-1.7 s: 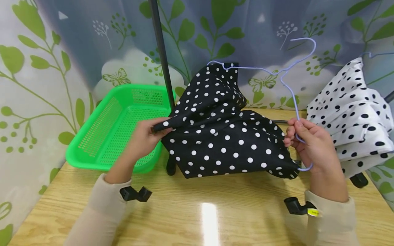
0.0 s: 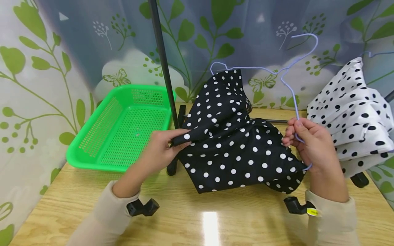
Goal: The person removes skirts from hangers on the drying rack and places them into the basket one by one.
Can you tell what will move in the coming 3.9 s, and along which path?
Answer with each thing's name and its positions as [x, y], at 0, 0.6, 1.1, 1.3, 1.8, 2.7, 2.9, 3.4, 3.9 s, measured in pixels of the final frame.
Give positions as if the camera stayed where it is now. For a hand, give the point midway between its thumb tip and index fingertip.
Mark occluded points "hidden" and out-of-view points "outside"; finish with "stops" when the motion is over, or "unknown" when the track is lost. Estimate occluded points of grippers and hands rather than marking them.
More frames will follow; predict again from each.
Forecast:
black skirt with white polka dots: [233, 139] [225, 132] [230, 138] [232, 139] [237, 144] [223, 131] [221, 129] stops
left hand: [193, 139] [179, 129] [189, 138] [195, 145] [207, 153] [173, 133] [169, 131] [169, 129] [164, 126]

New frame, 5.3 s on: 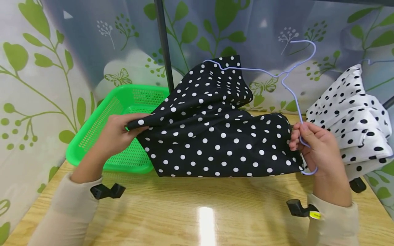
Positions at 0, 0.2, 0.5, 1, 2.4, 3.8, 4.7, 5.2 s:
black skirt with white polka dots: [214, 126] [213, 126] [214, 126] [213, 126] [206, 125] [199, 127] [197, 131] [192, 126]
left hand: [153, 124] [153, 124] [153, 124] [151, 123] [137, 122] [127, 117] [128, 115] [122, 107]

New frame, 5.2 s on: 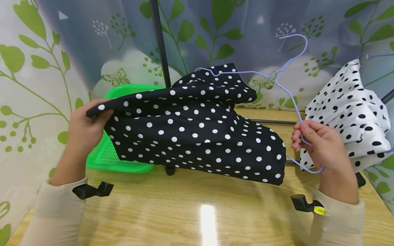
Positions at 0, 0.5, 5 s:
black skirt with white polka dots: [190, 124] [178, 123] hidden
left hand: [119, 107] [107, 91] unknown

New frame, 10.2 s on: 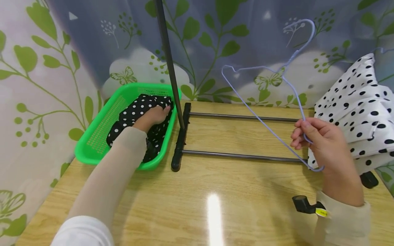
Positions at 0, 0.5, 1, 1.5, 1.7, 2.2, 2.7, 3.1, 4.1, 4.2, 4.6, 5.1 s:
black skirt with white polka dots: [137, 120] [136, 119] [133, 121] [129, 122] stops
light purple wire hanger: [283, 69] [278, 64] [275, 63] [273, 61] [270, 61] [260, 60] [254, 55] [248, 49] [237, 23] [236, 20] [228, 18] [217, 21]
left hand: [167, 109] [166, 103] [166, 99] [166, 89] [164, 80] [166, 69] [182, 80] stops
right hand: [292, 125] [289, 122] [287, 122] [285, 121] [283, 121] [273, 120] [267, 117] [260, 114] [245, 96] [243, 95] [237, 89] [228, 87]

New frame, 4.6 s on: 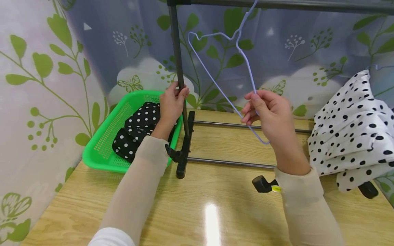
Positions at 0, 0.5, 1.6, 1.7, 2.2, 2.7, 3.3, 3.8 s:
light purple wire hanger: [238, 34] [227, 36] [216, 45] stops
right hand: [245, 99] [237, 97] [230, 95] [231, 95] [251, 87] [271, 91] [305, 94] [351, 93]

